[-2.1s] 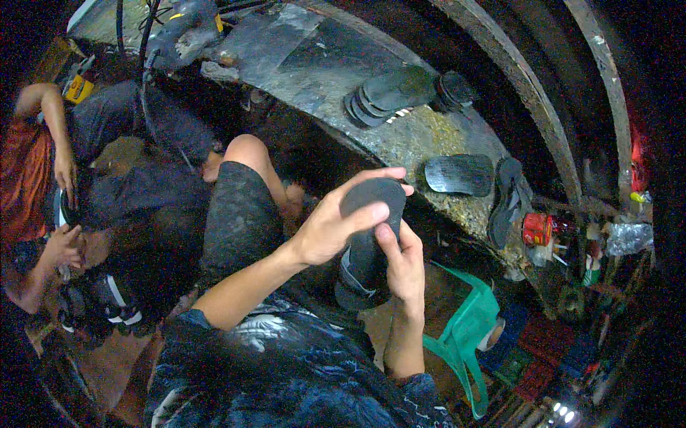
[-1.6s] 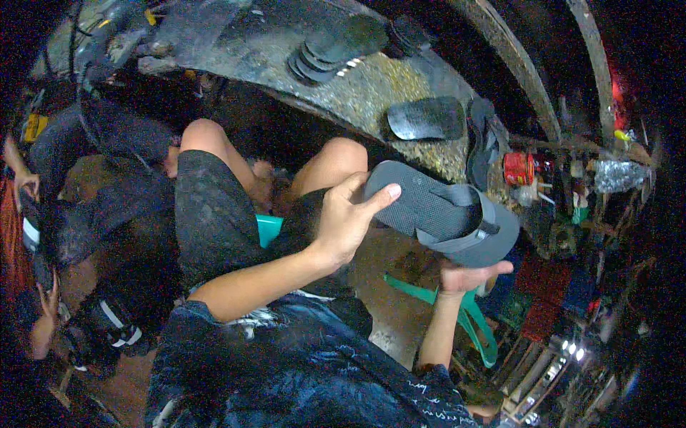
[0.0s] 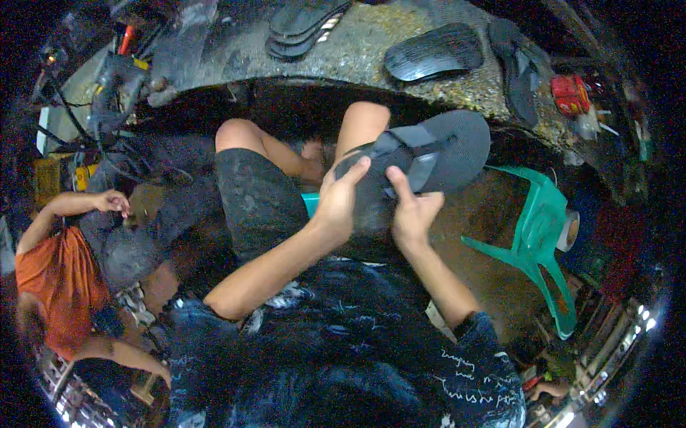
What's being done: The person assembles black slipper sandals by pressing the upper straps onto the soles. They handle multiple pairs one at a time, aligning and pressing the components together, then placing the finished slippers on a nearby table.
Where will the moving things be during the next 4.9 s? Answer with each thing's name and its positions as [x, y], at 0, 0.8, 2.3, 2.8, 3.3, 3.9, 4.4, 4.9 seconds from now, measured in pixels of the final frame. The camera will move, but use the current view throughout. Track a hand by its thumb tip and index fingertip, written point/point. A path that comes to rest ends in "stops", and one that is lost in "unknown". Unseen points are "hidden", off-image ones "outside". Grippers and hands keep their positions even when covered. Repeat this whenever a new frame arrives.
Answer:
black flip-flop with grey strap: [413, 160] [216, 33] [333, 210] [319, 215] [276, 214] [365, 177] [374, 168] [371, 174]
left hand: [363, 156]/[366, 148] [222, 167]/[227, 120] [324, 256]/[319, 249] [299, 239]/[289, 212] [259, 232]/[256, 201] [336, 161]/[349, 152] [356, 145]/[356, 122] [347, 146]/[354, 119]
right hand: [392, 170]/[405, 162] [332, 171]/[340, 149] [335, 211]/[332, 201] [321, 223]/[323, 204] [315, 254]/[317, 238] [391, 156]/[395, 114] [390, 137]/[392, 114] [380, 138]/[390, 110]

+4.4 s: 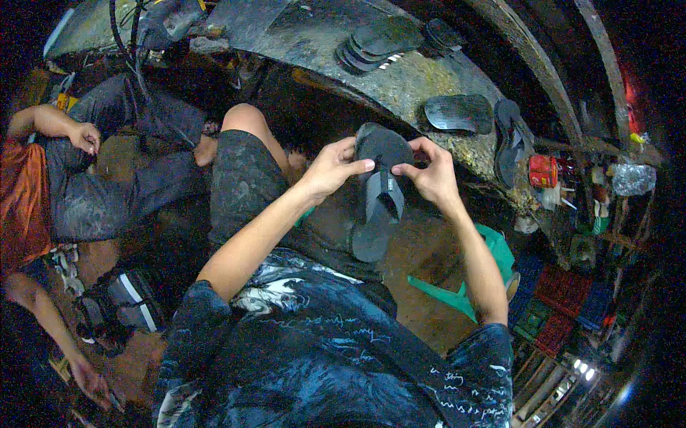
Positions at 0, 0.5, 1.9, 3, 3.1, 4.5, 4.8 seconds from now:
black flip-flop with grey strap: [378, 190] [375, 195] [357, 222] [356, 243] [351, 251] [529, 160] [531, 154]
left hand: [374, 166]/[376, 147] [363, 164]/[372, 144] [253, 164]/[308, 167] [315, 176]/[340, 205] [317, 195]/[336, 216] [253, 143]/[266, 147] [310, 158]/[325, 165]
right hand: [397, 168]/[406, 150] [389, 167]/[405, 146] [445, 204]/[391, 198] [431, 216]/[375, 217] [415, 220]/[370, 221] [515, 168]/[507, 178] [517, 169]/[510, 163]

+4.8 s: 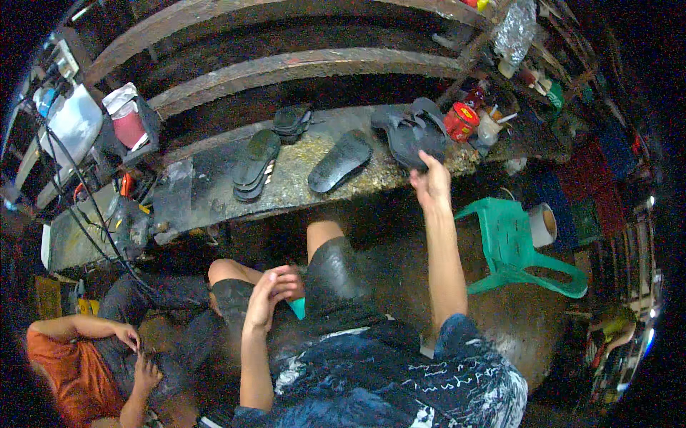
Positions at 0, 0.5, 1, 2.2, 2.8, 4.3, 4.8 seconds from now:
black flip-flop with grey strap: [431, 116] [431, 116] [431, 116] [431, 116] [281, 138] hidden hidden
black flip-flop with grey strap: [405, 137] [323, 279] [320, 328] [281, 226] [188, 223] hidden hidden
stack of slipper uppers with striped straps: [256, 165] [256, 165] [256, 165] [256, 165] [256, 165] [213, 201] [79, 291]
left hand: [267, 272]/[286, 268] [248, 234]/[320, 238] [253, 316]/[286, 313] [280, 243]/[271, 224] [172, 236]/[177, 227] [235, 245]/[197, 198] [109, 308]/[70, 295]
right hand: [424, 151]/[419, 150] [392, 215]/[363, 232] [354, 280]/[325, 298] [404, 145]/[440, 141] [329, 201]/[335, 165] [328, 178]/[355, 148] [350, 183]/[365, 149]

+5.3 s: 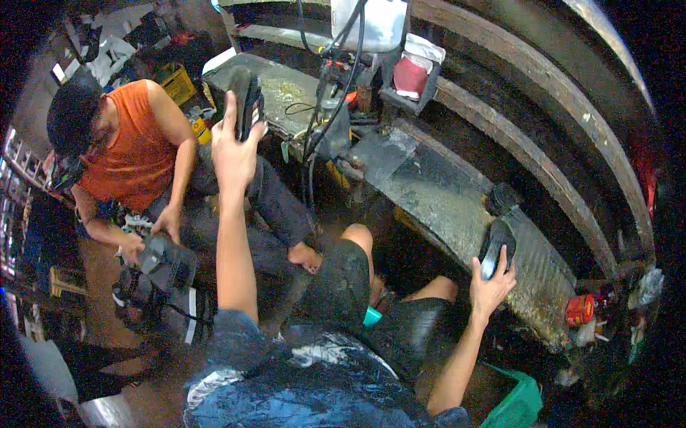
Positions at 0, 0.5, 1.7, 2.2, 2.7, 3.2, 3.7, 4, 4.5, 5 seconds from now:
stack of slipper uppers with striped straps: [244, 104] [284, 99] [328, 105] [328, 105] [328, 105] hidden hidden hidden hidden hidden
stack of glossy black soles: [497, 248] [497, 246] [449, 211] stops
black slipper upper with black strap: hidden hidden hidden hidden hidden [402, 290] [457, 313] [470, 342] [444, 303] [441, 303]
glossy black sole: hidden hidden hidden [449, 192] [445, 269] [421, 268] [394, 266] [434, 301] hidden hidden
left hand: [264, 127]/[233, 93] [278, 104]/[265, 93] [446, 215]/[445, 194] [444, 205]/[441, 180] [414, 269]/[455, 239] [401, 266]/[409, 239] [376, 217]/[417, 223] [433, 257]/[457, 267] [446, 285]/[458, 276] [449, 293]/[458, 278]
right hand: [480, 264]/[509, 246] [481, 263]/[507, 250] [442, 234]/[458, 229] [432, 238]/[453, 222] [481, 266]/[440, 248] [431, 296]/[394, 281] [486, 309]/[455, 289] [486, 329]/[463, 320] [447, 306]/[450, 305] [444, 304]/[446, 303]

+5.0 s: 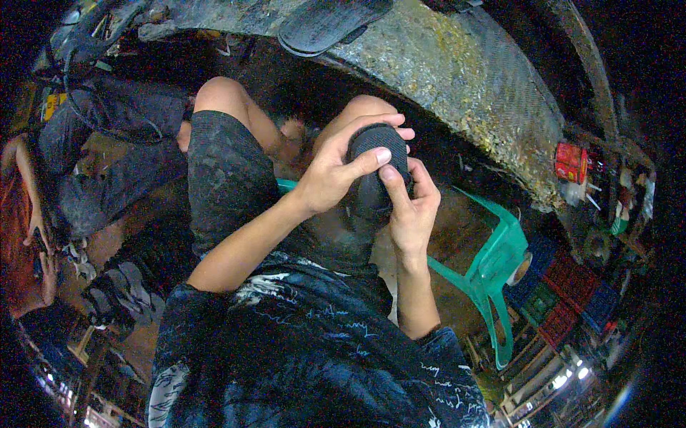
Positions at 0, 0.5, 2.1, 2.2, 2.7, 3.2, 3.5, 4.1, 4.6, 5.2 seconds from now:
black slipper upper with black strap: [377, 168] [377, 171] [382, 209] [384, 207] [378, 214] [379, 207] [373, 196] [421, 173] [400, 84] [417, 116]
glossy black sole: hidden hidden hidden hidden hidden hidden hidden [372, 202] [363, 172] [406, 49]
left hand: [386, 154]/[396, 119] [386, 152]/[400, 125] [361, 191]/[371, 178] [355, 177]/[375, 177] [334, 154]/[389, 166] [341, 149]/[377, 164] [342, 139]/[368, 159] [369, 173]/[379, 149] [331, 143]/[343, 80] [328, 149]/[347, 124]
right hand: [383, 169]/[385, 163] [381, 168]/[382, 165] [349, 207]/[375, 192] [357, 204]/[380, 192] [349, 208]/[372, 198] [347, 203]/[362, 195] [350, 197]/[365, 187] [394, 188]/[409, 160] [382, 155]/[393, 135] [460, 224]/[505, 133]

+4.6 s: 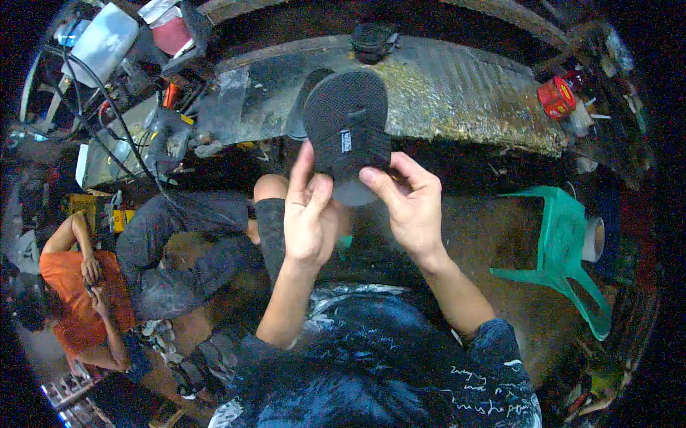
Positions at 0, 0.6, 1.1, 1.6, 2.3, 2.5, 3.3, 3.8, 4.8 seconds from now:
black slipper upper with black strap: [347, 131] [366, 143] [352, 261] [370, 285] [348, 287] [326, 293] [352, 290] [384, 207] [389, 198]
glossy black sole: [354, 193] [339, 109] [337, 228] [355, 260] hidden hidden [343, 258] [364, 178] hidden
left hand: [321, 180]/[317, 144] [327, 188]/[338, 170] [338, 278]/[335, 256] [371, 316]/[364, 308] [345, 300]/[342, 292] [321, 294]/[325, 285] [328, 295]/[336, 281] [365, 208]/[372, 220] [380, 189]/[375, 167]
right hand: [360, 177]/[367, 163] [399, 183]/[422, 115] [351, 259]/[365, 235] [361, 274]/[371, 259] [355, 269]/[355, 255] [360, 299]/[356, 273] [368, 298]/[377, 300] [390, 189]/[389, 157] [384, 180]/[385, 158]

